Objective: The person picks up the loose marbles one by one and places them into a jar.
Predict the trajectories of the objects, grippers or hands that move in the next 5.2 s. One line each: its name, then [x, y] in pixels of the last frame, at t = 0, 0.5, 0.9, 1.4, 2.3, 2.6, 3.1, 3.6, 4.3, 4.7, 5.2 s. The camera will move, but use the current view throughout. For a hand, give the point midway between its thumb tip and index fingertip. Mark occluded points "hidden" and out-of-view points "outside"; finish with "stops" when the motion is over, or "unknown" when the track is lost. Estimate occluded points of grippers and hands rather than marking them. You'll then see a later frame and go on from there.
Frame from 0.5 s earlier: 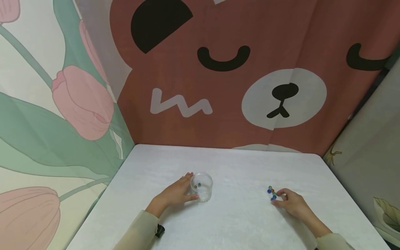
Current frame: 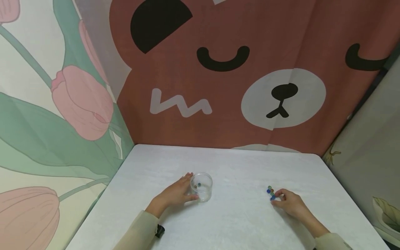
blue glass marble: [273, 197] [271, 196] [270, 195] [266, 195] [265, 195] [265, 193] [260, 191] [253, 189] [242, 186] [236, 184] [223, 179]
blue glass marble: [272, 199] [270, 199] [268, 198] [262, 197] stops
dark blue glass marble: [268, 191] [265, 189] [264, 184] stops
teal green glass marble: [272, 194] [269, 192] [265, 188] stops
right hand: [275, 199] [273, 199] [271, 198] [271, 198] [267, 197] [268, 196] [262, 193] [255, 190] [244, 188] [237, 185] [224, 181]

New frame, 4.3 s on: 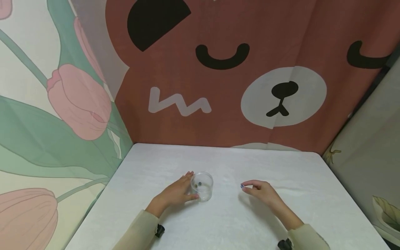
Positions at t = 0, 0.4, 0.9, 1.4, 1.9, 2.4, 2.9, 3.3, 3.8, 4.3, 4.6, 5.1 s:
blue glass marble: [242, 185] [235, 183] [223, 179] [208, 177] [205, 178] [206, 185] stops
right hand: [244, 187] [237, 185] [224, 180] [209, 179] [206, 180] [206, 179] [214, 176] [223, 177] [234, 181] [245, 182] [251, 183] [262, 185]

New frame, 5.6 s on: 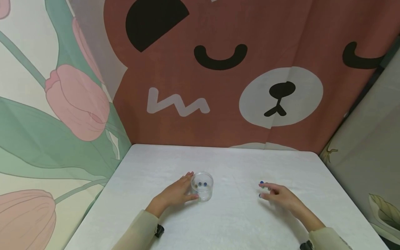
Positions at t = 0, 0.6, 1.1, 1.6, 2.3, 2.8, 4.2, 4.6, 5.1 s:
blue glass marble: [260, 196] [260, 196] [260, 196] [260, 196] [253, 193] [245, 189] [220, 180] [213, 179] [208, 179]
right hand: [262, 191] [262, 197] [262, 198] [261, 198] [254, 195] [247, 191] [220, 182] [214, 180] [209, 180]

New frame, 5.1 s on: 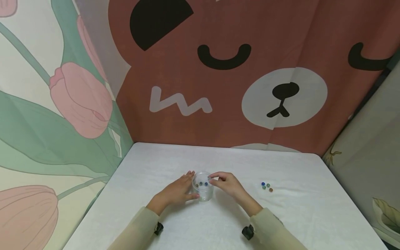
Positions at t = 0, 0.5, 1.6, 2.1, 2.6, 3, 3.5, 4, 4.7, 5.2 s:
right hand: [210, 180] [207, 181] [210, 177] [228, 174] [252, 177] [268, 180] [274, 185] [275, 187] [273, 187] [271, 187]

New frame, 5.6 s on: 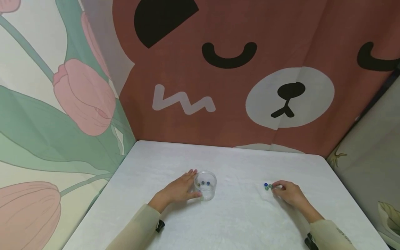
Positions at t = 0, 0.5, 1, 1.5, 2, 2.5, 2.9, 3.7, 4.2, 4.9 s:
orange glass marble: [273, 187] [273, 187] [272, 186] [264, 186] [252, 184] [237, 181] [221, 178] [208, 178] [208, 179] hidden
right hand: [275, 188] [276, 188] [275, 188] [265, 187] [253, 185] [238, 182] [222, 179] [209, 179] stops

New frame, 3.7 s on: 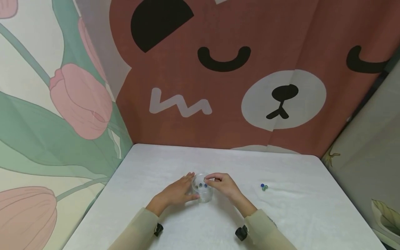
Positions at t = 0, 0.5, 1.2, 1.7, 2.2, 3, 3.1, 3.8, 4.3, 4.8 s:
right hand: [206, 180] [206, 180] [206, 179] [219, 177] [242, 177] [266, 181] [266, 181] [269, 185] stops

